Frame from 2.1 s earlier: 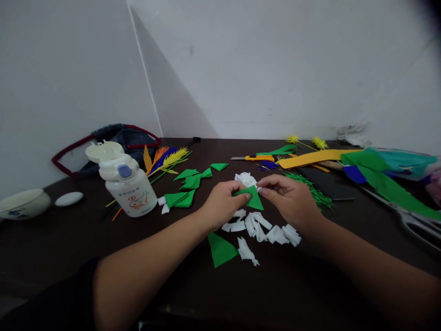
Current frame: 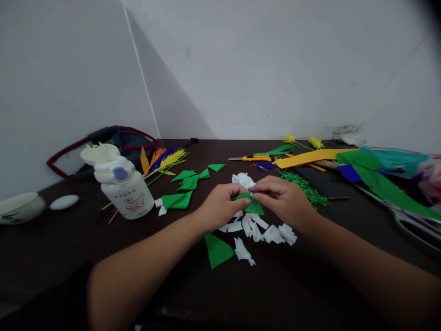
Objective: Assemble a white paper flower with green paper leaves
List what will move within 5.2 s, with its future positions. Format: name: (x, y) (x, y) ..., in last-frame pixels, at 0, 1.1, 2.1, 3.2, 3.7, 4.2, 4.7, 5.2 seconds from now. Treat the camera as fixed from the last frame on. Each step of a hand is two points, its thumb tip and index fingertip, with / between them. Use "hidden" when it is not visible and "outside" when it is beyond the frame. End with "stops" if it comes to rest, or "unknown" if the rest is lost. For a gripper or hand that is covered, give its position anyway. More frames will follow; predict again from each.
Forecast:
green crepe paper piece: (251, 203) (249, 204) (243, 197) (242, 193) (245, 198) (245, 192) (246, 200) (248, 198)
left hand: (250, 201)/(250, 203) (254, 203)/(253, 210) (250, 201)/(254, 202) (250, 198)/(252, 203) (256, 207)/(255, 204) (245, 191)/(247, 200) (248, 191)/(253, 203) (248, 203)/(247, 208)
right hand: (255, 196)/(250, 193) (256, 203)/(257, 202) (255, 198)/(249, 199) (256, 197)/(248, 198) (259, 200)/(256, 200) (269, 184)/(266, 182) (257, 200)/(249, 201) (254, 200)/(249, 201)

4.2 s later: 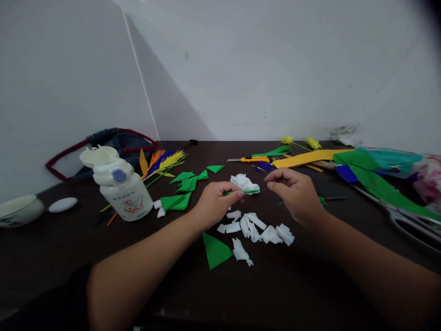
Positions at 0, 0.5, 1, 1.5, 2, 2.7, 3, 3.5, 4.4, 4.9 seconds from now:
green crepe paper piece: (243, 193) (244, 201) (246, 199) (246, 203) (247, 200) (247, 201) (246, 203) (244, 204) (238, 214) (246, 206)
left hand: (243, 192)/(245, 201) (246, 192)/(250, 204) (246, 204)/(244, 209) (246, 204)/(246, 215) (246, 201)/(246, 207) (246, 205)/(245, 209) (247, 205)/(246, 211) (244, 209)/(240, 208) (250, 204)/(250, 215) (248, 210)/(242, 208)
right hand: (266, 185)/(263, 183) (254, 201)/(247, 202) (252, 201)/(247, 202) (254, 207)/(248, 210) (252, 202)/(249, 203) (252, 203)/(249, 204) (252, 203)/(248, 204) (250, 206)/(244, 203) (251, 202)/(250, 206) (252, 204)/(246, 204)

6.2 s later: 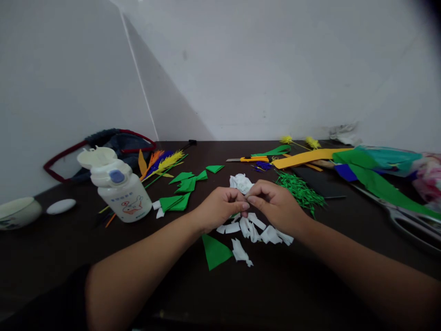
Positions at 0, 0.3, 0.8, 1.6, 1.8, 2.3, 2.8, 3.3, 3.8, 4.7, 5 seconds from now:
green crepe paper piece: (241, 213) (246, 206) (241, 214) (240, 219) (245, 219) (244, 216) (251, 212) (253, 207) (241, 214) (247, 209) (251, 208)
left hand: (250, 206)/(246, 212) (251, 208)/(246, 215) (252, 209)/(247, 217) (253, 211)/(249, 220) (254, 211)/(249, 222) (251, 208)/(249, 219) (253, 218)/(250, 229) (255, 216)/(254, 211) (251, 206)/(246, 213) (252, 209)/(246, 216) (253, 213)/(247, 220)
right hand: (251, 198)/(249, 204) (250, 199)/(257, 206) (250, 200)/(254, 202) (249, 201)/(257, 209) (250, 199)/(263, 208) (250, 202)/(249, 201) (251, 197)/(262, 208) (250, 195)/(266, 207) (251, 201)/(249, 201) (253, 201)/(252, 203) (252, 198)/(263, 207)

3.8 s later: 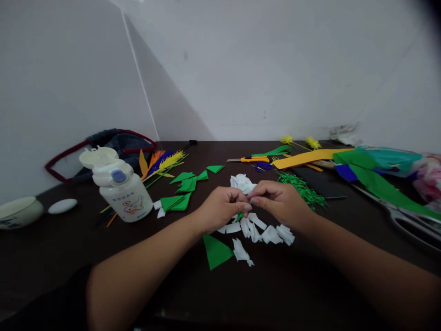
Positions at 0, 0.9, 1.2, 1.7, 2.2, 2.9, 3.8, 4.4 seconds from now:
green crepe paper piece: (242, 214) (248, 209) (252, 208) (256, 206) (253, 205) (257, 205) (248, 202) (252, 203)
right hand: (252, 201)/(250, 201) (254, 200)/(254, 202) (253, 198)/(264, 207) (254, 191)/(279, 203) (256, 199)/(255, 197) (257, 189)/(278, 201) (252, 200)/(250, 200) (253, 194)/(265, 206)

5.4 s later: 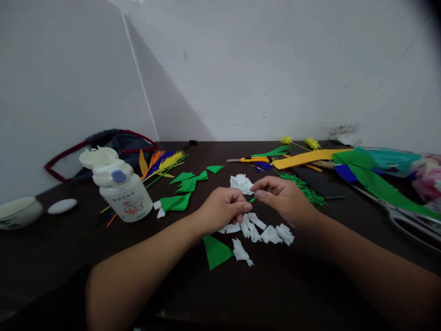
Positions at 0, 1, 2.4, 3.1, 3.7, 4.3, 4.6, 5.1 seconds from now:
left hand: (251, 205)/(243, 213) (252, 206)/(244, 214) (250, 204)/(243, 211) (251, 206)/(242, 213) (254, 216)/(238, 216) (258, 220)/(246, 207) (255, 211)/(247, 216) (250, 203)/(245, 213)
right hand: (255, 194)/(254, 193) (255, 193)/(267, 205) (255, 194)/(253, 190) (255, 189)/(266, 200) (252, 192)/(269, 204) (253, 190)/(270, 202) (250, 194)/(265, 205) (250, 193)/(262, 204)

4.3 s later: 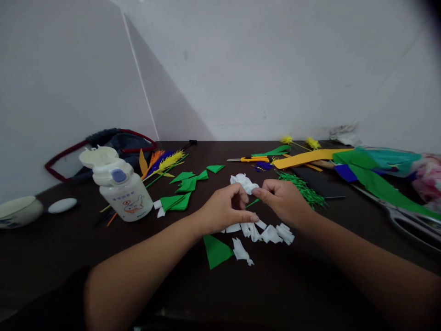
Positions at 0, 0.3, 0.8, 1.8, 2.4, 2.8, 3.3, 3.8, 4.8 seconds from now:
left hand: (259, 220)/(246, 207) (256, 211)/(248, 215) (250, 203)/(245, 213) (246, 197)/(245, 206) (248, 199)/(246, 207) (245, 198)/(243, 205) (245, 200)/(241, 204) (230, 188)/(231, 190) (229, 203)/(229, 201)
right hand: (253, 190)/(270, 202) (250, 193)/(266, 205) (250, 192)/(262, 203) (253, 193)/(257, 199) (253, 193)/(258, 201) (254, 192)/(260, 198) (255, 187)/(264, 200) (267, 187)/(264, 189) (270, 204)/(265, 208)

